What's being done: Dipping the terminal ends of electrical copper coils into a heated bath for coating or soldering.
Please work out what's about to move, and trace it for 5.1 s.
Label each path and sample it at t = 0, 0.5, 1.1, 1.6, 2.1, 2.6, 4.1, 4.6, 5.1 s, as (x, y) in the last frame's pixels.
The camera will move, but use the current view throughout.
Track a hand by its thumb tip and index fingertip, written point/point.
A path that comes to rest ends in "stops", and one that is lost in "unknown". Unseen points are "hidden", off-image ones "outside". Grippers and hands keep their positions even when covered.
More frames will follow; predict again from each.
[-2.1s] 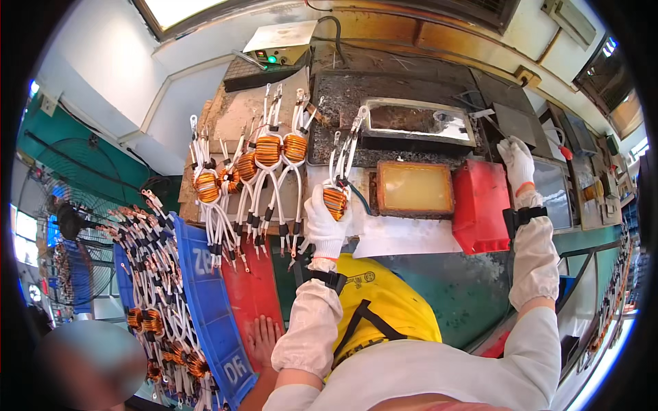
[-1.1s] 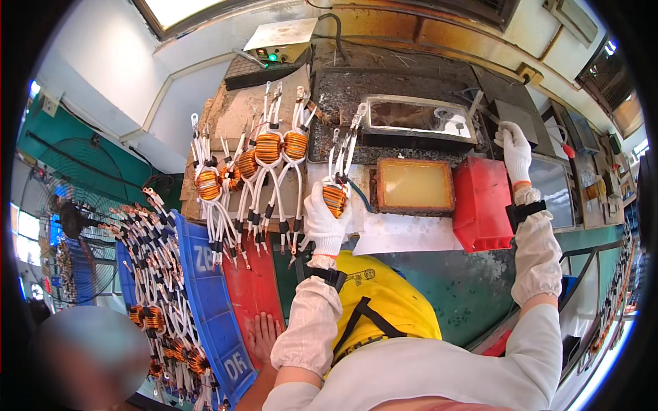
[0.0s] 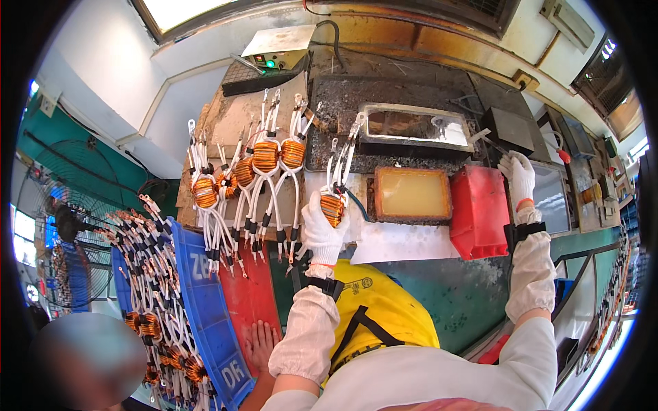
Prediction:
metal skimming scraper: (487, 141) (481, 121) (480, 120) (468, 115) (448, 111) (461, 107) (440, 112) (433, 125) (458, 118)
right hand: (513, 157)/(508, 152) (505, 140)/(501, 134) (499, 137)/(494, 133) (488, 129)/(484, 125) (469, 129)/(465, 122) (485, 131)/(482, 122) (459, 134)/(453, 127) (458, 152)/(454, 147) (484, 133)/(480, 128)

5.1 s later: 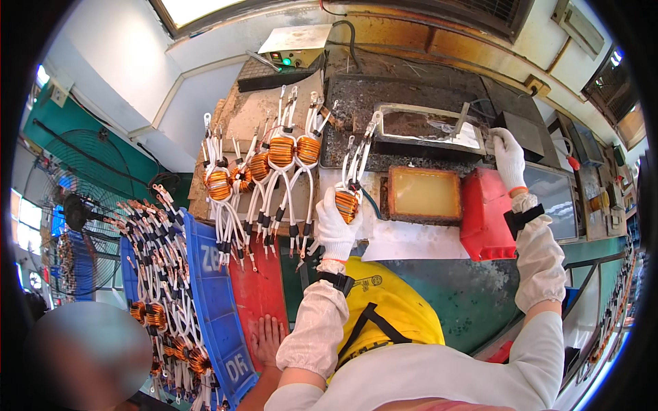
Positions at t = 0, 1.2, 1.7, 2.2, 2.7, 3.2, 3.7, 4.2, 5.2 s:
copper coil with white leads: (345, 204) (344, 205) (343, 205) (346, 206) (347, 206) (345, 204) (341, 204) (339, 205) (255, 199)
metal skimming scraper: (470, 121) (493, 122) (497, 129) (466, 124) (453, 123) (443, 121) (492, 125) (510, 142) hidden
left hand: (358, 207)/(330, 187) (353, 209)/(327, 188) (355, 209)/(326, 189) (357, 209)/(328, 189) (357, 210)/(329, 189) (356, 208)/(328, 188) (352, 209)/(325, 188) (352, 210)/(323, 189) (273, 200)/(245, 198)
right hand: (496, 136)/(492, 132) (515, 148)/(512, 141) (517, 151)/(513, 145) (490, 144)/(485, 138) (478, 139)/(472, 133) (471, 140)/(467, 133) (513, 152)/(510, 145) (535, 153)/(531, 149) (526, 175)/(525, 163)

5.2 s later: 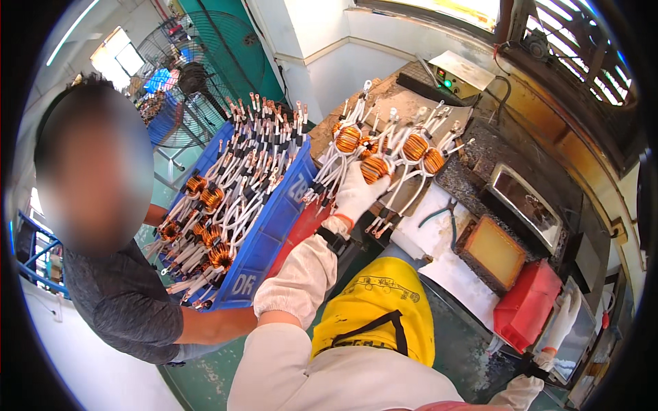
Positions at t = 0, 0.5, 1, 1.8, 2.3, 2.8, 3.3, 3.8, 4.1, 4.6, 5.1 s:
copper coil with white leads: (374, 169) (371, 148) (373, 156) stops
left hand: (388, 179)/(364, 164) (385, 159)/(361, 150) (385, 169)/(363, 154) (297, 199)/(280, 182) (286, 202)/(272, 187) (281, 192)/(276, 188) (298, 207)/(279, 183) (290, 224)/(269, 201) (288, 222)/(271, 199) (290, 223)/(274, 201) (302, 235)/(310, 179)
right hand: (570, 297)/(575, 287) (547, 295)/(551, 287) (547, 291)/(550, 283) (547, 289)/(548, 281) (551, 296)/(552, 289) (553, 297)/(555, 290) (547, 287)/(548, 280) (545, 285)/(547, 278) (540, 278)/(542, 270) (432, 221)/(429, 216) (474, 308)/(451, 284)

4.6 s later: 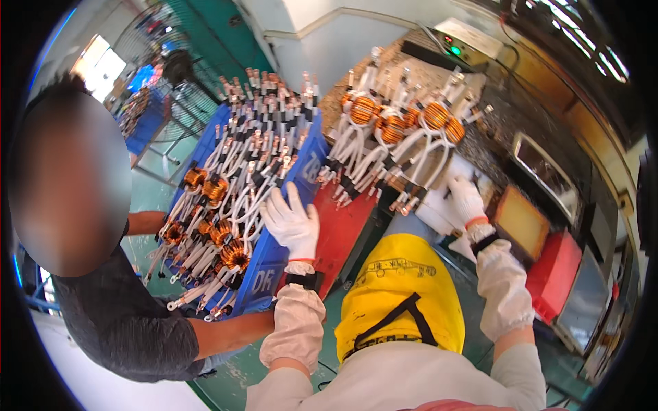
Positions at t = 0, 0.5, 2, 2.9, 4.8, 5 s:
copper coil with white leads: (215, 189) (215, 189) (215, 189) (216, 182) (402, 278) (397, 276)
left hand: (308, 206)/(290, 184) (367, 222)/(374, 151) (360, 202)/(362, 178) (223, 178)/(206, 179) (433, 297)/(429, 289) (439, 291)/(433, 287)
right hand: (454, 192)/(451, 186) (547, 281)/(521, 259) (409, 239)/(390, 226) (430, 265)/(420, 264) (462, 301)/(466, 287) (505, 305)/(506, 298)

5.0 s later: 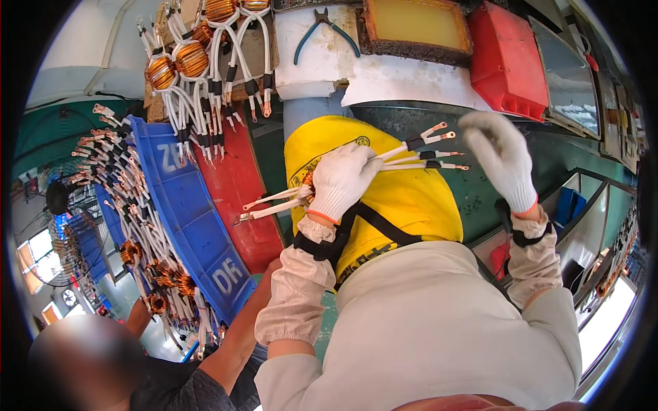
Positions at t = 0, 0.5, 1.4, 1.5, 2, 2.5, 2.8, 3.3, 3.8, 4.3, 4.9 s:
copper coil with white leads: (317, 183) (316, 188) (314, 188) (315, 187) (316, 189) (319, 194) (320, 196) (320, 196) (316, 190) (318, 188) (314, 194)
left hand: (379, 162)/(370, 161) (368, 155)/(360, 158) (367, 157)/(361, 156) (371, 159)/(364, 157) (358, 151)/(355, 154) (350, 150)/(350, 152) (348, 152)/(349, 156) (364, 174)/(362, 170) (351, 156)/(349, 156) (359, 157)/(355, 153) (362, 159)/(357, 151)
right hand: (469, 136)/(464, 126) (437, 148)/(421, 135) (422, 132)/(405, 135) (421, 128)/(407, 127) (496, 124)/(486, 113) (425, 158)/(417, 140) (424, 124)/(413, 130) (417, 115)/(401, 133) (397, 136)/(384, 137) (433, 145)/(423, 154) (469, 57)/(440, 25)

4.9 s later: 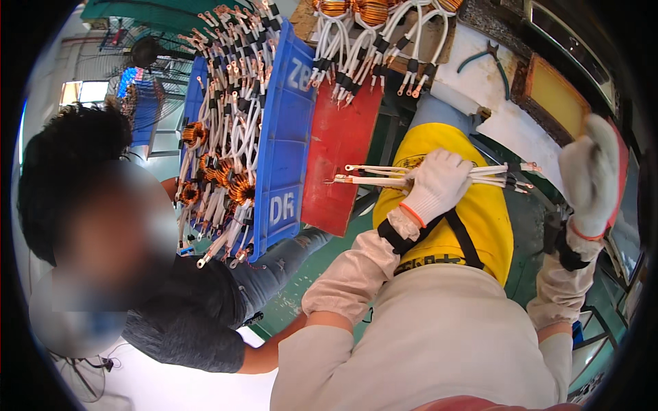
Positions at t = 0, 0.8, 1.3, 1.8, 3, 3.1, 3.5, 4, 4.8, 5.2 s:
copper coil with white leads: (432, 179) (418, 179) (426, 180) (420, 180) (429, 176) (428, 176) (429, 175) (430, 176) (436, 178) (430, 176)
left hand: (467, 179)/(467, 170) (449, 179)/(448, 169) (457, 184)/(457, 175) (447, 181)/(446, 172) (449, 187)/(450, 175) (448, 187)/(448, 174) (447, 187)/(449, 173) (447, 186)/(449, 173) (448, 189)/(441, 176) (435, 198)/(419, 181)
right hand: (592, 148)/(584, 116) (607, 171)/(610, 163) (557, 186)/(552, 183) (430, 185)/(410, 179) (476, 200)/(463, 194) (475, 200)/(463, 194) (473, 201)/(462, 192) (474, 199)/(459, 191) (476, 201)/(463, 194) (484, 188)/(472, 177)

